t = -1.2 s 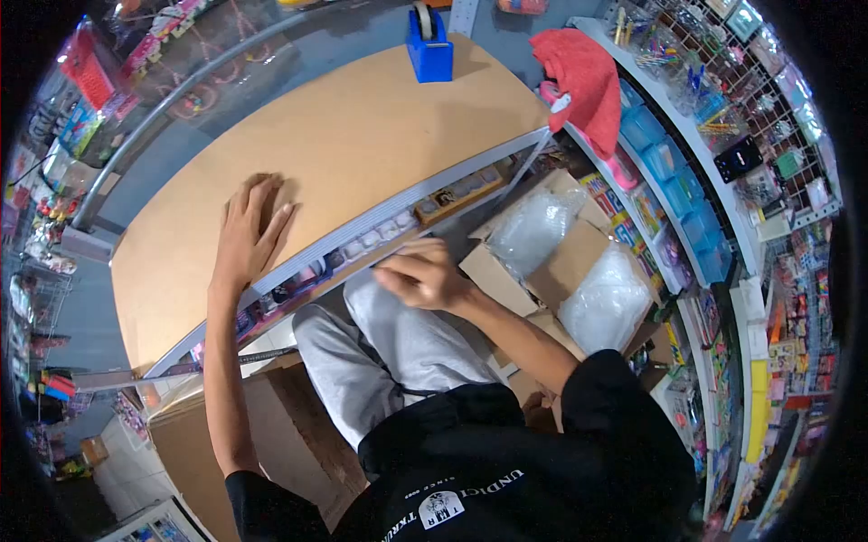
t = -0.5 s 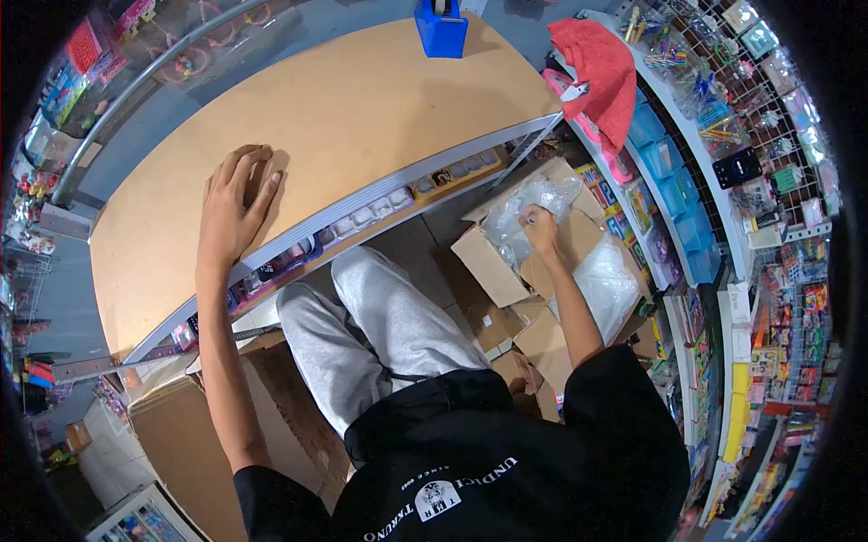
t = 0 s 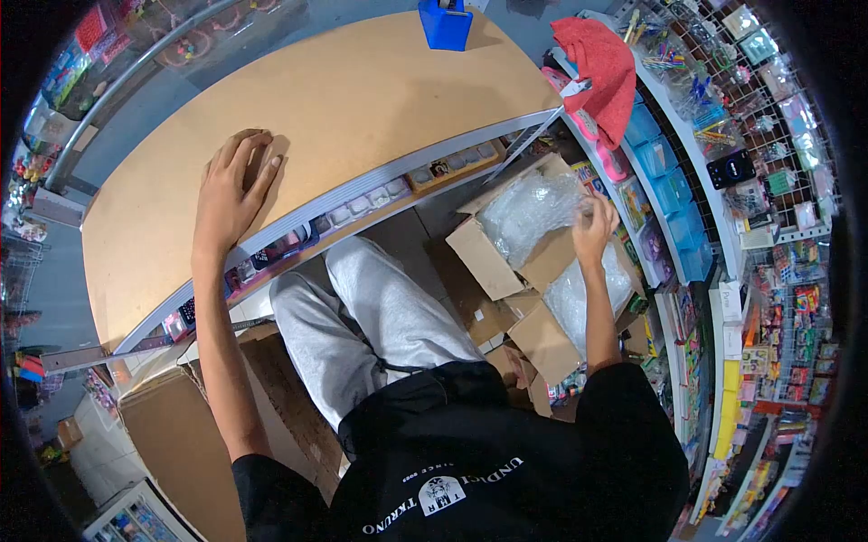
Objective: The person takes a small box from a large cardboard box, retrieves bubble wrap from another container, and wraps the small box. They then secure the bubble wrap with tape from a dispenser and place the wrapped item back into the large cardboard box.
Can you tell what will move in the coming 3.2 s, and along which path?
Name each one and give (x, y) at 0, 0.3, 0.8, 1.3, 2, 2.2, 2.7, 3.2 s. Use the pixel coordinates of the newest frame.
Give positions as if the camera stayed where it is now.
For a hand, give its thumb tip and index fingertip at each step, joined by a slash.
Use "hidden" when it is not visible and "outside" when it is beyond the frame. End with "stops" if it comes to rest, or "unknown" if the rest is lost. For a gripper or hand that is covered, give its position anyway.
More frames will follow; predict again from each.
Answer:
clear bubble wrap sheet: (533, 213) (549, 204) (518, 215) (362, 146) (248, 194) (242, 200) (228, 160) (233, 162)
left hand: (272, 158)/(263, 140) (271, 159)/(264, 140) (447, 269)/(432, 184) (216, 174)/(222, 152) (186, 260)/(207, 229) (238, 195)/(231, 157) (253, 155)/(231, 124) (256, 161)/(226, 130)
right hand: (576, 208)/(584, 201) (602, 192)/(610, 190) (592, 159)/(591, 153) (487, 111)/(485, 105) (343, 117)/(337, 101) (313, 125)/(308, 99) (269, 157)/(262, 116) (276, 166)/(277, 117)

